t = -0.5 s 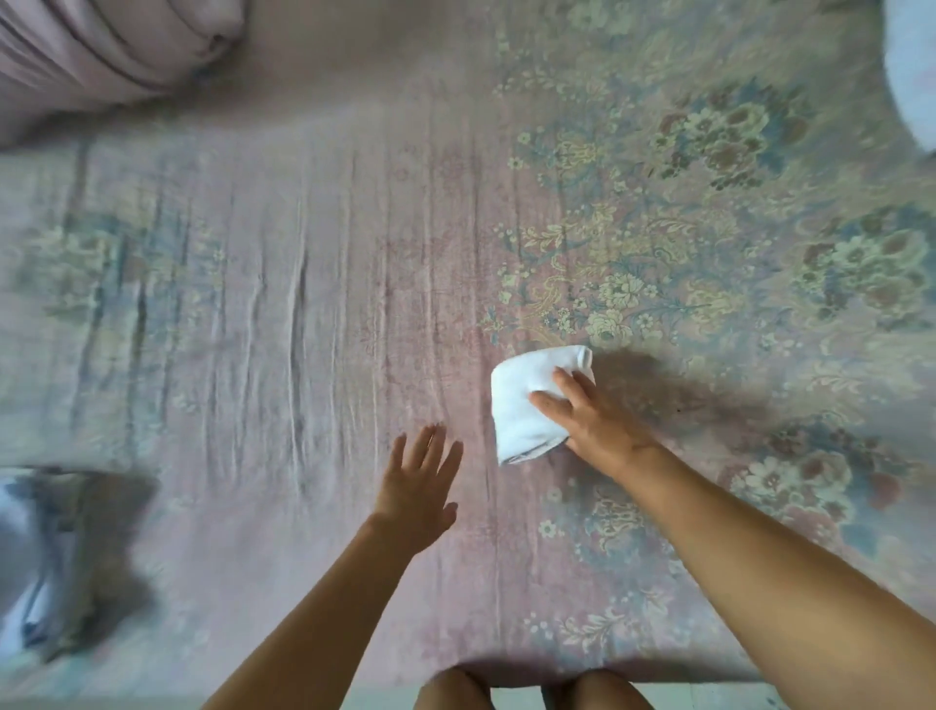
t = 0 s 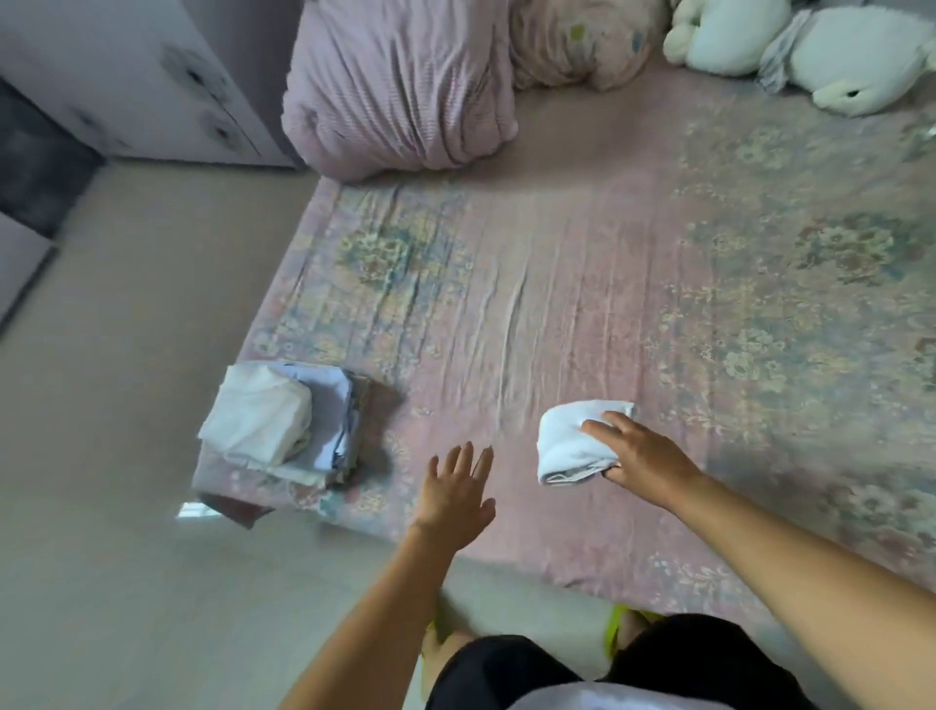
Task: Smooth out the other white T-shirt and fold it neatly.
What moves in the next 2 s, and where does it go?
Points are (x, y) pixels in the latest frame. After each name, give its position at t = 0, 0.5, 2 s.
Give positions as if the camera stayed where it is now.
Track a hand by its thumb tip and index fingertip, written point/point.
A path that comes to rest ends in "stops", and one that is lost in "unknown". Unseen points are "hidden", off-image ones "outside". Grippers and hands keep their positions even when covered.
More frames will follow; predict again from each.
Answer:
folded white T-shirt: (581, 441) (351, 467) (253, 405)
left hand: (493, 491)/(487, 438) (238, 489)/(244, 453) (238, 459)/(245, 384)
right hand: (603, 465)/(582, 415) (360, 480)/(354, 436) (241, 455)/(274, 380)

